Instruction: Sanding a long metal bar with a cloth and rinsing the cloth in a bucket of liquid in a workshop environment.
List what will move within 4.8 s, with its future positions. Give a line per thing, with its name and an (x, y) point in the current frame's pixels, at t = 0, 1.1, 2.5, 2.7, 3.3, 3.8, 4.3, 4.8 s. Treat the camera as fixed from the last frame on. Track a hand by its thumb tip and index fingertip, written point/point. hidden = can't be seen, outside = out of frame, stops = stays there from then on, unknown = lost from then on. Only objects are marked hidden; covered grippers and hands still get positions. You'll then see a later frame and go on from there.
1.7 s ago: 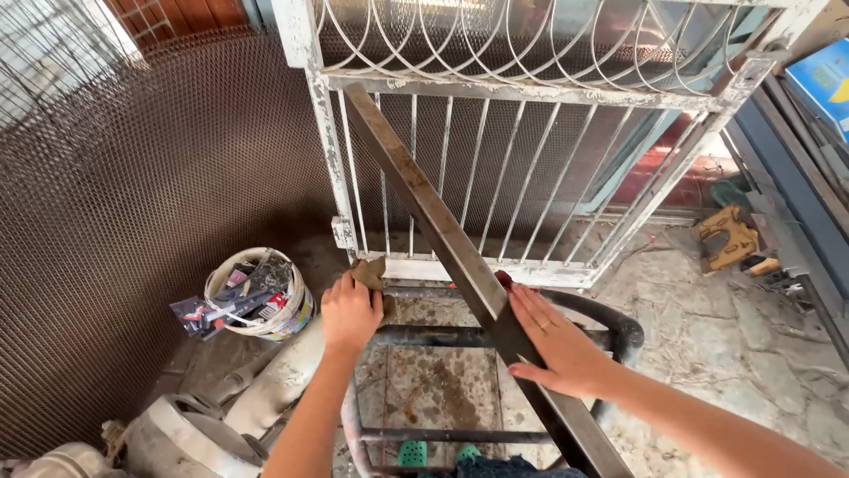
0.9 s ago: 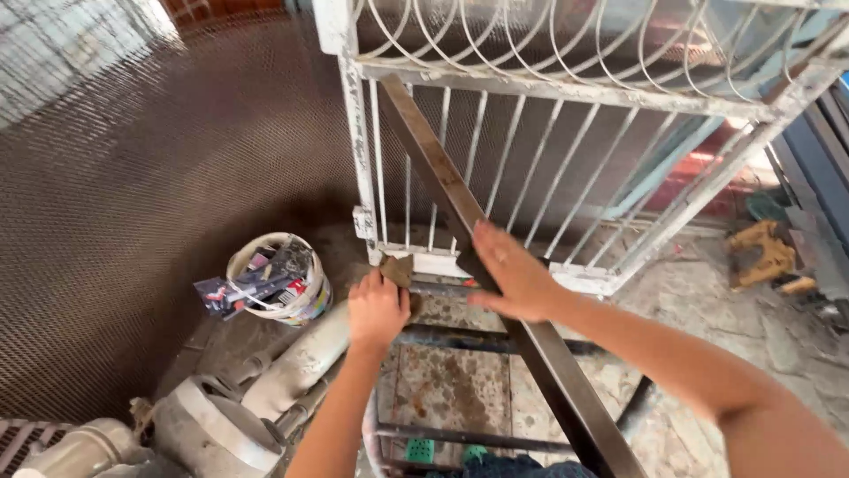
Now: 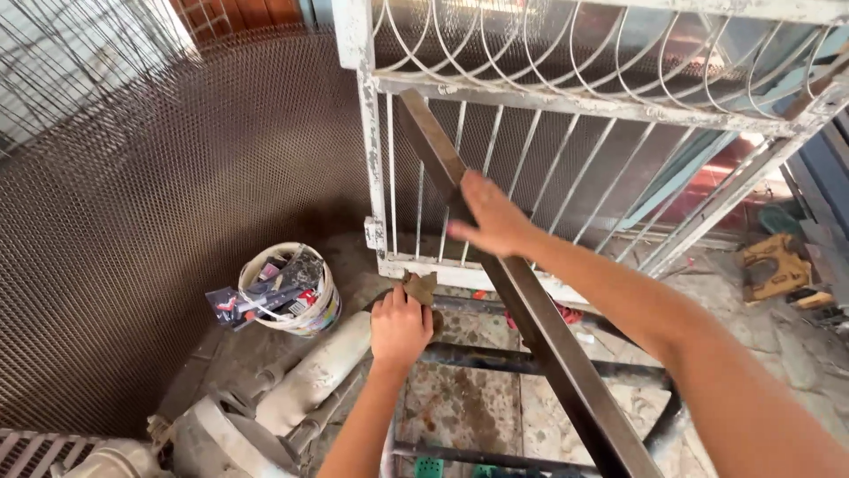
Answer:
dark sandpaper sheet: (462, 208) (531, 350) (511, 309) (477, 240) (517, 303) (513, 284) (526, 308) (518, 312)
right hand: (445, 231)/(461, 181) (517, 392)/(526, 310) (501, 340)/(504, 279) (467, 261)/(484, 211) (509, 327)/(517, 269) (502, 306)/(513, 247) (517, 337)/(521, 269) (510, 360)/(514, 283)

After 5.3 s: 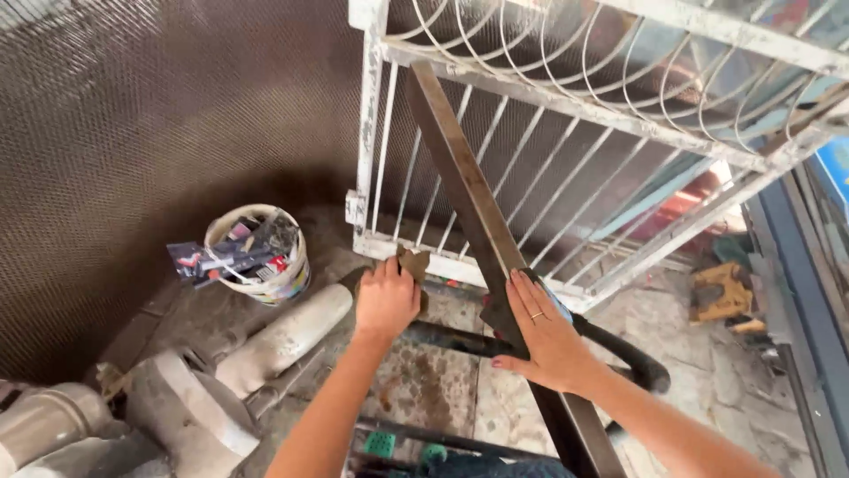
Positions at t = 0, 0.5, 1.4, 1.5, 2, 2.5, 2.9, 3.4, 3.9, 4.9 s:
dark sandpaper sheet: (505, 319) (497, 293) (475, 252) (460, 205) (452, 189) (455, 196) (454, 194) (454, 190) (462, 210) (485, 263)
left hand: (413, 288)/(401, 285) (415, 285)/(404, 281) (410, 283)/(399, 279) (410, 284)/(398, 278) (410, 285)/(397, 284) (409, 285)/(398, 288) (408, 283)/(396, 289) (409, 286)/(399, 266) (410, 285)/(397, 280) (411, 282)/(399, 283)
right hand: (491, 364)/(507, 286) (483, 331)/(499, 262) (460, 289)/(476, 219) (436, 227)/(468, 174) (430, 211)/(459, 159) (426, 222)/(459, 161) (430, 213)/(463, 158) (427, 210)/(463, 159) (438, 240)/(469, 180) (464, 302)/(487, 227)

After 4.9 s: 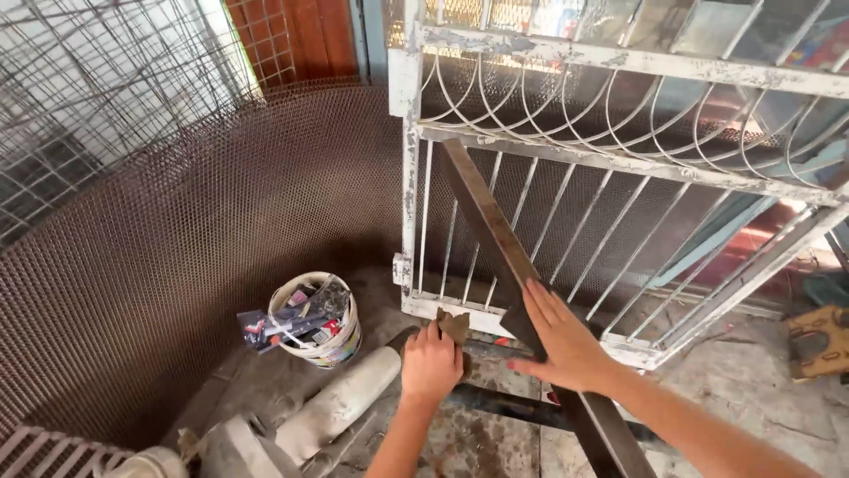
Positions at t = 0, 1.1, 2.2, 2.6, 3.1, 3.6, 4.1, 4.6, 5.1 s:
dark sandpaper sheet: (524, 325) (514, 299) (493, 269) (491, 266) (519, 258) (529, 261) (530, 284) (527, 335) (533, 346)
right hand: (507, 366)/(523, 290) (492, 336)/(513, 264) (477, 298)/(494, 237) (471, 298)/(493, 232) (474, 289)/(479, 234) (489, 301)/(484, 248) (503, 298)/(488, 257) (534, 389)/(519, 306) (531, 395)/(520, 312)

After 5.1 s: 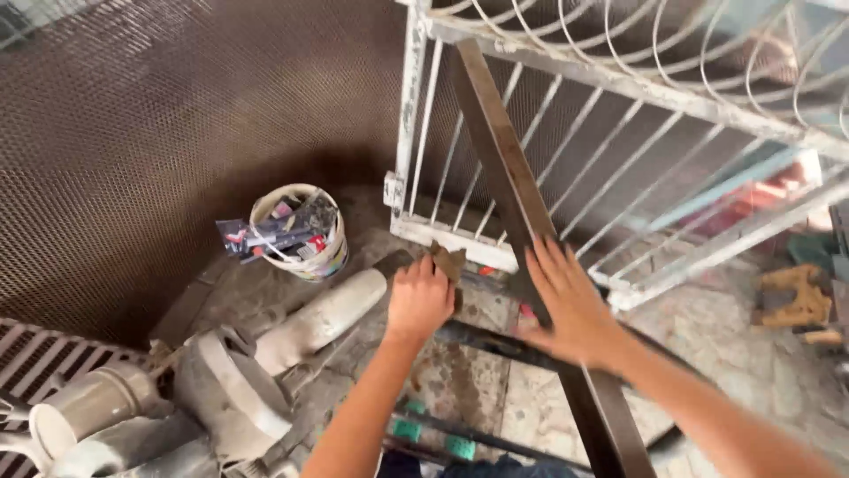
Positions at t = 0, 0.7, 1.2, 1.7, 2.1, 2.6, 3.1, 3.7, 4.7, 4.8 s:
dark sandpaper sheet: (533, 292) (497, 190) (540, 315) (529, 257) (510, 216) (569, 372) (473, 144) (569, 378) (543, 332) (536, 303)
right hand: (522, 339)/(525, 255) (476, 219)/(489, 153) (520, 359)/(544, 277) (507, 300)/(526, 223) (497, 238)/(502, 176) (537, 397)/(564, 325) (451, 160)/(476, 110) (550, 407)/(564, 337) (527, 360)/(544, 294) (520, 329)/(531, 267)

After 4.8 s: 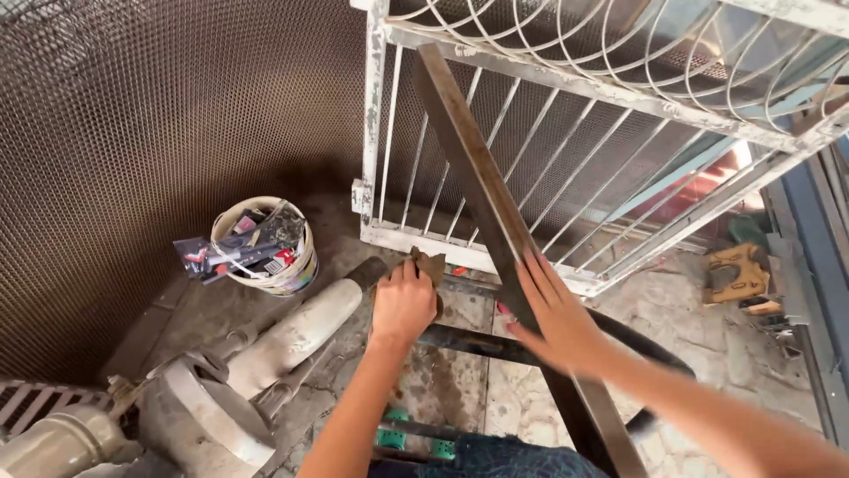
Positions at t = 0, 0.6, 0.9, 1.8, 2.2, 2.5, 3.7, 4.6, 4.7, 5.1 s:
olive-brown cloth rag: (428, 267) (423, 263) (424, 263) (452, 266) (601, 309) (655, 435) (488, 175) (664, 445) (579, 466) outside
dark sandpaper sheet: (520, 299) (445, 110) (448, 123) (467, 133) (467, 133) (467, 133) (467, 133) (467, 133) (467, 133) hidden
left hand: (425, 287)/(416, 284) (424, 285)/(412, 284) (424, 285)/(411, 283) (441, 245)/(436, 238) (568, 274)/(572, 268) (566, 389)/(587, 365) (423, 398)/(434, 382) (502, 446)/(511, 425) outside/(481, 452) outside
right hand: (507, 325)/(514, 263) (428, 129)/(455, 78) (435, 162)/(458, 122) (593, 228)/(579, 157) (623, 358)/(617, 302) (707, 432)/(696, 393) (485, 193)/(468, 173) outside/(738, 440) outside/(653, 437) outside

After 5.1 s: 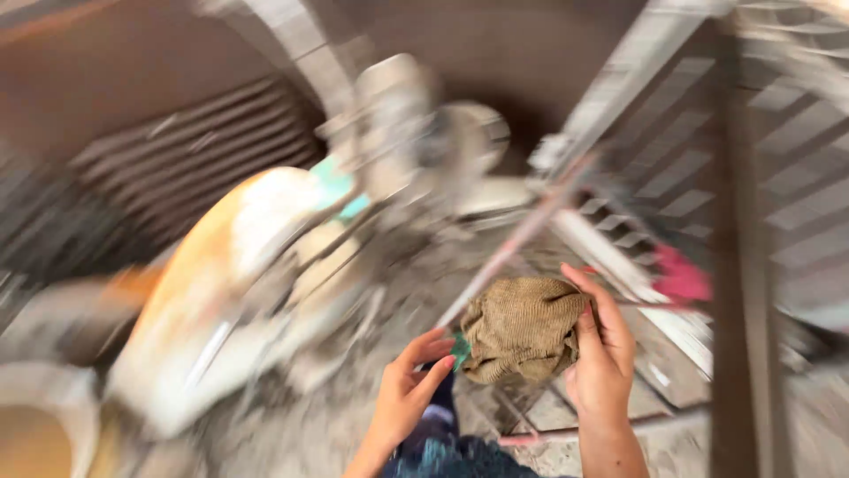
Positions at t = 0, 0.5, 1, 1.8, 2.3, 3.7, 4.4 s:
olive-brown cloth rag: (521, 329) outside outside outside outside outside (35, 454)
left hand: (450, 362)/(446, 333) outside outside outside outside outside outside
right hand: (585, 308)/(573, 276) (296, 477)/(276, 455) outside outside outside outside (75, 438)/(73, 441)

